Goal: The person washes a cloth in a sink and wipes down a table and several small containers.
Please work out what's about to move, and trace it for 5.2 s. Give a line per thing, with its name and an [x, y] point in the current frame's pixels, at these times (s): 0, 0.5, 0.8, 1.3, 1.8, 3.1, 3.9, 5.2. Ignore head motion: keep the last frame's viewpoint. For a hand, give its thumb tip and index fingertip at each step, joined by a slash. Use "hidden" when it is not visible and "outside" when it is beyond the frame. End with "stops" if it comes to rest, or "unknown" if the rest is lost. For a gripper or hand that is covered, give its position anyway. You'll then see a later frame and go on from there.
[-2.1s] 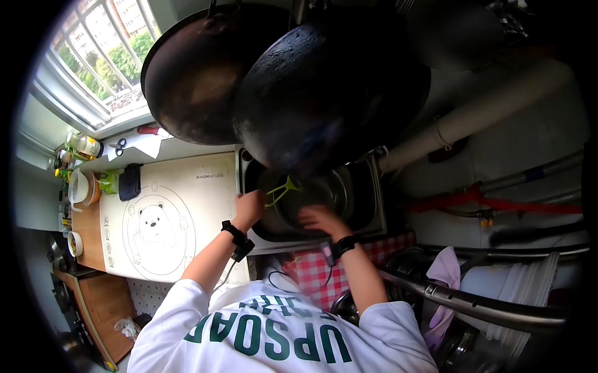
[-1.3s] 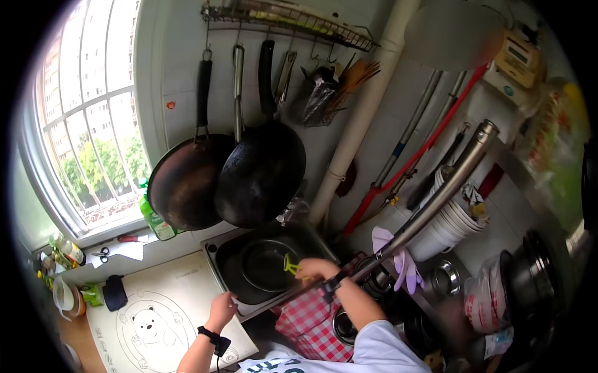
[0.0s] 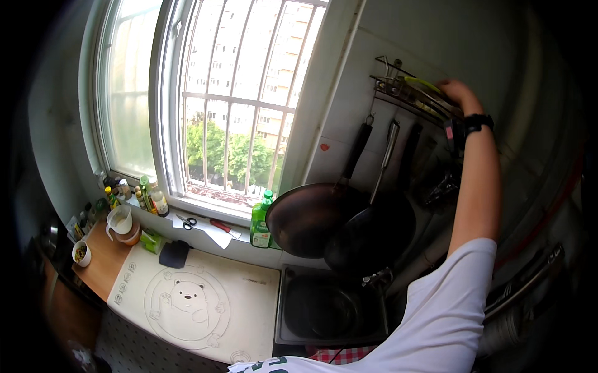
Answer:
yellow-green peeler: [425, 86] [430, 86] [441, 83] hidden hidden hidden hidden hidden
left hand: outside [152, 368]/[150, 366] [134, 371]/[134, 370] [163, 369]/[163, 370] unknown
right hand: [435, 85]/[435, 86] [439, 87]/[434, 82] [454, 92]/[455, 90] [483, 79]/[480, 69] [359, 317]/[359, 317] unknown

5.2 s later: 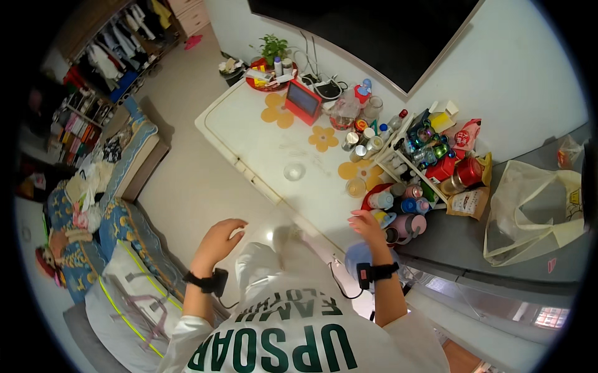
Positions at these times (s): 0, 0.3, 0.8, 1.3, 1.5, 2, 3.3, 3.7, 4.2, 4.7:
small clear glass cup: [294, 172] [294, 172] [294, 172] [309, 191] [331, 209] [351, 216] hidden hidden hidden hidden
left hand: [243, 233]/[246, 225] [223, 214]/[226, 211] [211, 200]/[217, 196] [216, 191]/[218, 191] [217, 196]/[220, 194] [232, 206]/[240, 198] [187, 211]/[187, 208] [179, 214]/[179, 212] [183, 208]/[188, 209] [185, 199]/[188, 200]
right hand: [353, 220]/[352, 214] [306, 215]/[315, 202] [285, 194]/[306, 187] [296, 199]/[315, 205] [319, 214]/[336, 225] [340, 220]/[356, 230] [247, 264]/[247, 262] [205, 287]/[205, 287] [221, 270]/[224, 270] [217, 287]/[228, 294]

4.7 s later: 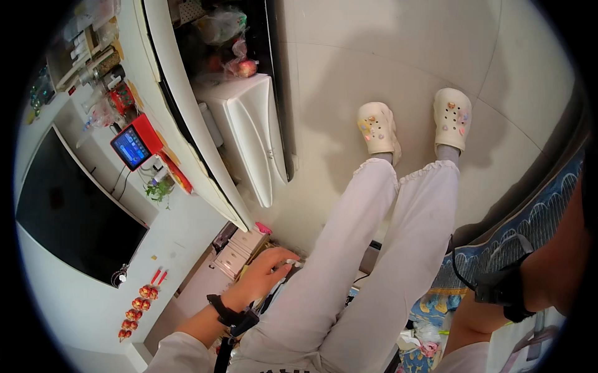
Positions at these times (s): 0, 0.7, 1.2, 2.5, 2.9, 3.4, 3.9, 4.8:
green cleaning cloth: hidden [227, 152] [227, 152] [232, 162] [240, 165] [225, 193] [128, 281] hidden
left hand: [288, 268]/[295, 259] [281, 244]/[286, 238] [285, 239]/[292, 230] [252, 172]/[245, 167] [264, 183]/[256, 173] [251, 219]/[245, 203] [168, 260]/[173, 266] unknown

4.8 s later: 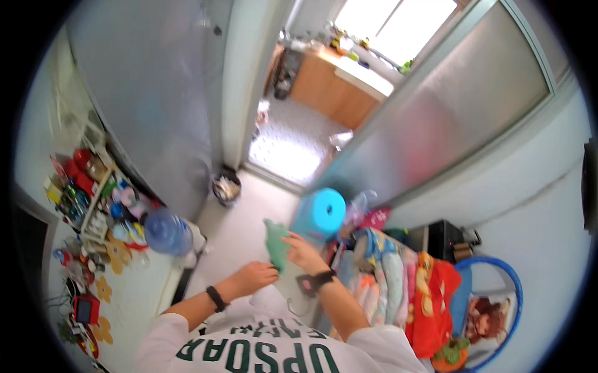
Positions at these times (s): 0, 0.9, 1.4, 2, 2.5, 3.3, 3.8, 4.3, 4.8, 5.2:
green cleaning cloth: [277, 243] [307, 97] [332, 81] [370, 76] [385, 52] [421, 115] stops
metal faucet handle: hidden [437, 97] [437, 97] [437, 97] [437, 97] [437, 114] [436, 115] hidden hidden hidden
left hand: [268, 283]/[275, 280] [301, 96]/[303, 98] [330, 77]/[328, 78] [367, 72]/[370, 74] [389, 46]/[389, 48] [418, 111]/[419, 111] stops
right hand: [288, 244]/[282, 238] [313, 95]/[310, 94] [340, 79]/[340, 78] [376, 81]/[377, 82] [434, 93]/[434, 96] [431, 117]/[431, 117] [431, 120]/[433, 120] [421, 115]/[418, 115] stops

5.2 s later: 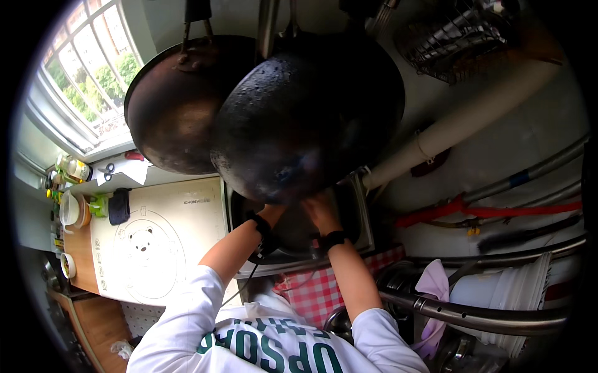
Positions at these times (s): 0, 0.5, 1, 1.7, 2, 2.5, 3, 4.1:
green cleaning cloth: [303, 207] [304, 205] [295, 210] [289, 217] [300, 222] hidden hidden hidden
left hand: [294, 194]/[296, 186] [296, 199]/[297, 191] [296, 206]/[296, 198] [277, 208]/[282, 199] [295, 214]/[300, 202] [293, 205]/[291, 193] [297, 200]/[295, 191] [303, 205]/[305, 194]
right hand: [305, 200]/[304, 195] [314, 201]/[310, 199] [290, 212]/[295, 197] [289, 214]/[289, 197] [302, 203]/[306, 194] [306, 204]/[305, 195] [296, 205]/[295, 198] [297, 203]/[301, 188]

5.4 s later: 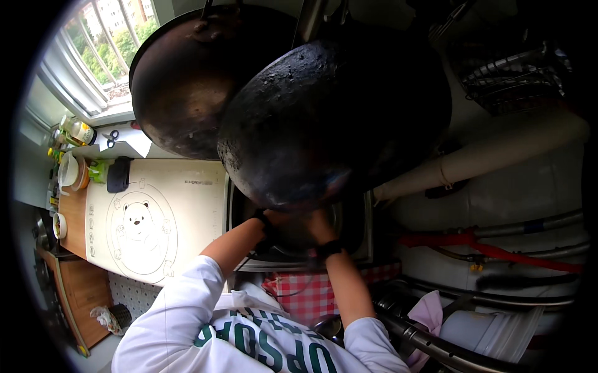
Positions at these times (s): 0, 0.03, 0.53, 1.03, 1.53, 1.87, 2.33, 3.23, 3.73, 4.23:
left hand: [295, 208]/[301, 195] [293, 206]/[299, 193] [280, 211]/[286, 206] [302, 206]/[302, 194] [293, 195]/[299, 183] [289, 207]/[297, 198] [299, 208]/[303, 194] [302, 212]/[308, 203] [302, 208]/[308, 195] [298, 209]/[299, 196]
right hand: [306, 208]/[307, 197] [309, 208]/[309, 197] [318, 197]/[317, 189] [315, 207]/[313, 199] [321, 200]/[320, 198] [318, 193]/[311, 186] [303, 213]/[312, 192] [297, 212]/[302, 193] [294, 214]/[306, 193] [292, 214]/[298, 196]

